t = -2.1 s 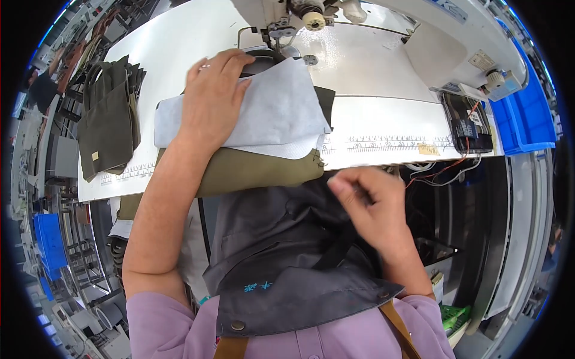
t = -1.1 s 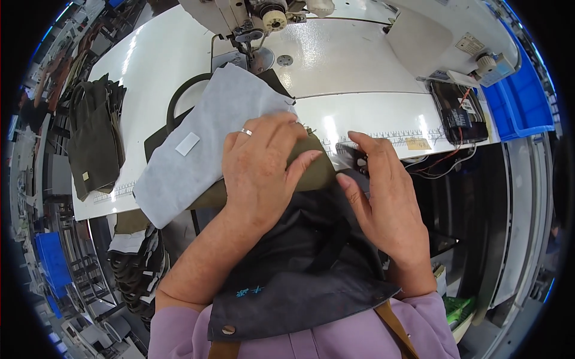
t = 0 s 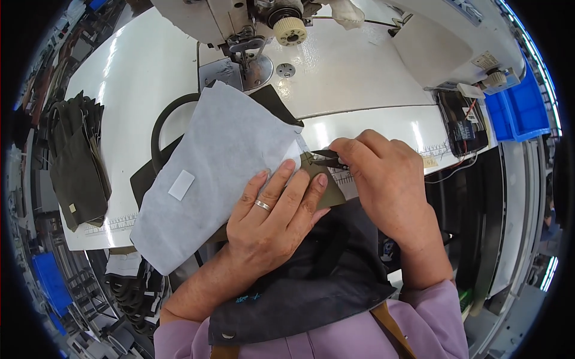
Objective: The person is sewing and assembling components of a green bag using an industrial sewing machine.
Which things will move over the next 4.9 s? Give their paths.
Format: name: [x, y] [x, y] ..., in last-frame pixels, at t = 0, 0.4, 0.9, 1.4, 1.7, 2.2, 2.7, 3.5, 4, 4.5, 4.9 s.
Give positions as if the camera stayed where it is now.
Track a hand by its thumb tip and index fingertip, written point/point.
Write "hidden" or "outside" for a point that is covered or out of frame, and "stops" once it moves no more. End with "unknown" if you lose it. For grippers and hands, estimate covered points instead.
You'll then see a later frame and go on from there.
green bag with grey lining and handle: [225, 171] [224, 170] [224, 170] [224, 170] [224, 170] [224, 169] [223, 166] [228, 155] [227, 147] [235, 137] [232, 139]
black thread snips: [329, 159] [325, 151] [330, 146] [326, 142] [326, 145] [345, 141] [353, 184] [319, 209] [360, 200] [395, 190] [418, 184]
right hand: [353, 166]/[341, 146] [327, 158]/[338, 146] [326, 153]/[337, 143] [320, 150]/[331, 137] [311, 160]/[328, 140] [332, 155]/[334, 130] [336, 170]/[324, 153] [313, 194]/[312, 174] [456, 157]/[459, 152] [475, 151]/[481, 135] [411, 179]/[418, 163]

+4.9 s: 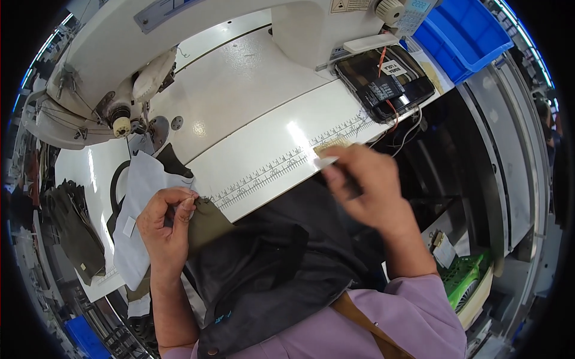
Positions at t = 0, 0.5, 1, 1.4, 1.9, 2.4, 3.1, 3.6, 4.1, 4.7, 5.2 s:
green bag with grey lining and handle: [155, 190] [148, 213] [144, 210] [155, 214] [161, 214] [153, 224] [143, 222] stops
black thread snips: [340, 172] [253, 244] [252, 244] [256, 244] [271, 229] [256, 246] [223, 222] [201, 204] [202, 208] [219, 240] [238, 236]
left hand: [190, 198]/[189, 200] [201, 191]/[199, 191] [192, 206]/[197, 197] [204, 261]/[201, 246] [245, 233]/[219, 224] [248, 258]/[212, 220] [173, 200]/[183, 205] [175, 198]/[185, 211] [179, 199]/[188, 213] [184, 200]/[190, 212] [186, 203]/[190, 212]
right hand: [331, 169]/[329, 151] [242, 224]/[226, 212] [244, 223]/[229, 213] [246, 224]/[230, 213] [260, 228]/[247, 216] [223, 263]/[225, 254] [220, 247]/[217, 217] [212, 211]/[201, 194] [207, 216]/[203, 201] [191, 229]/[199, 214] [211, 238]/[209, 232]

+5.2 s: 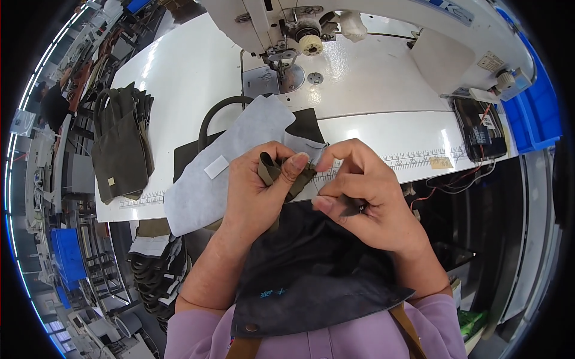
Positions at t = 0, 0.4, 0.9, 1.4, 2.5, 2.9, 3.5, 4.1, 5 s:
black thread snips: [354, 207] [350, 195] [377, 208] [335, 173] [327, 168] [316, 158] [316, 159] [313, 160] [311, 161]
left hand: [306, 156]/[295, 169] [302, 158]/[288, 167] [294, 158]/[286, 164] [295, 165]/[291, 164] [294, 162]/[287, 162] stops
right hand: [322, 200]/[322, 194] [336, 196]/[346, 194] [343, 205]/[344, 189] [321, 175]/[317, 157] [319, 175]/[322, 151] [314, 166]/[318, 148] [314, 166]/[318, 149] stops

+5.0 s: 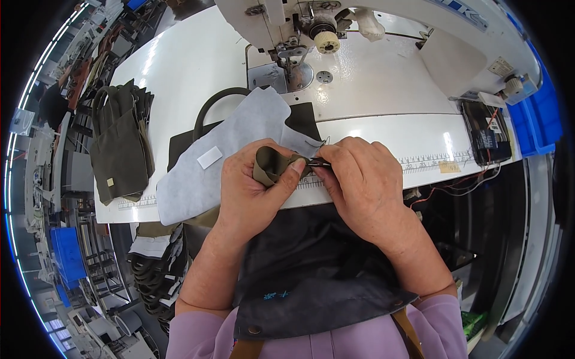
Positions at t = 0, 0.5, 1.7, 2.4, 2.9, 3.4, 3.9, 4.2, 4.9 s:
green bag with grey lining and handle: [231, 149] [231, 149] [229, 150] [237, 158] [248, 169] stops
black thread snips: [320, 163] [324, 165] [326, 176] [372, 233] [350, 191] [357, 186] [353, 209] [332, 211] [425, 161]
left hand: [301, 164]/[294, 167] [300, 164]/[296, 168] [300, 161]/[295, 165] [317, 200]/[319, 188] [316, 219]/[327, 203] [314, 222]/[328, 204] [313, 223]/[327, 204] [316, 223]/[323, 212] [312, 222]/[331, 204]
right hand: [320, 171]/[324, 153] [314, 172]/[322, 157] [322, 174]/[320, 162] [349, 224]/[359, 220] [339, 190]/[350, 176] [336, 186]/[349, 172] [343, 196]/[340, 185] [342, 198]/[335, 181] [412, 159]/[414, 145]

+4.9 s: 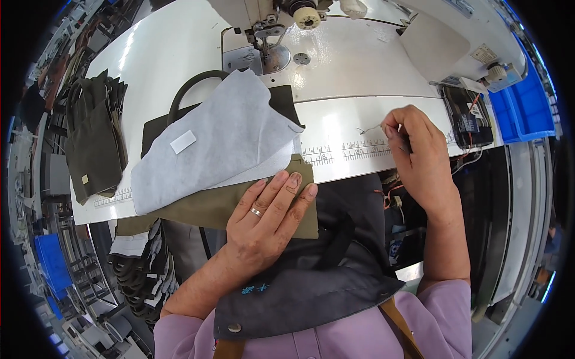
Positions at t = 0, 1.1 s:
black thread snips: [404, 142] [437, 222]
left hand: [289, 209]/[308, 189] [349, 250]/[354, 238]
right hand: [391, 140]/[393, 126] [413, 211]/[420, 210]

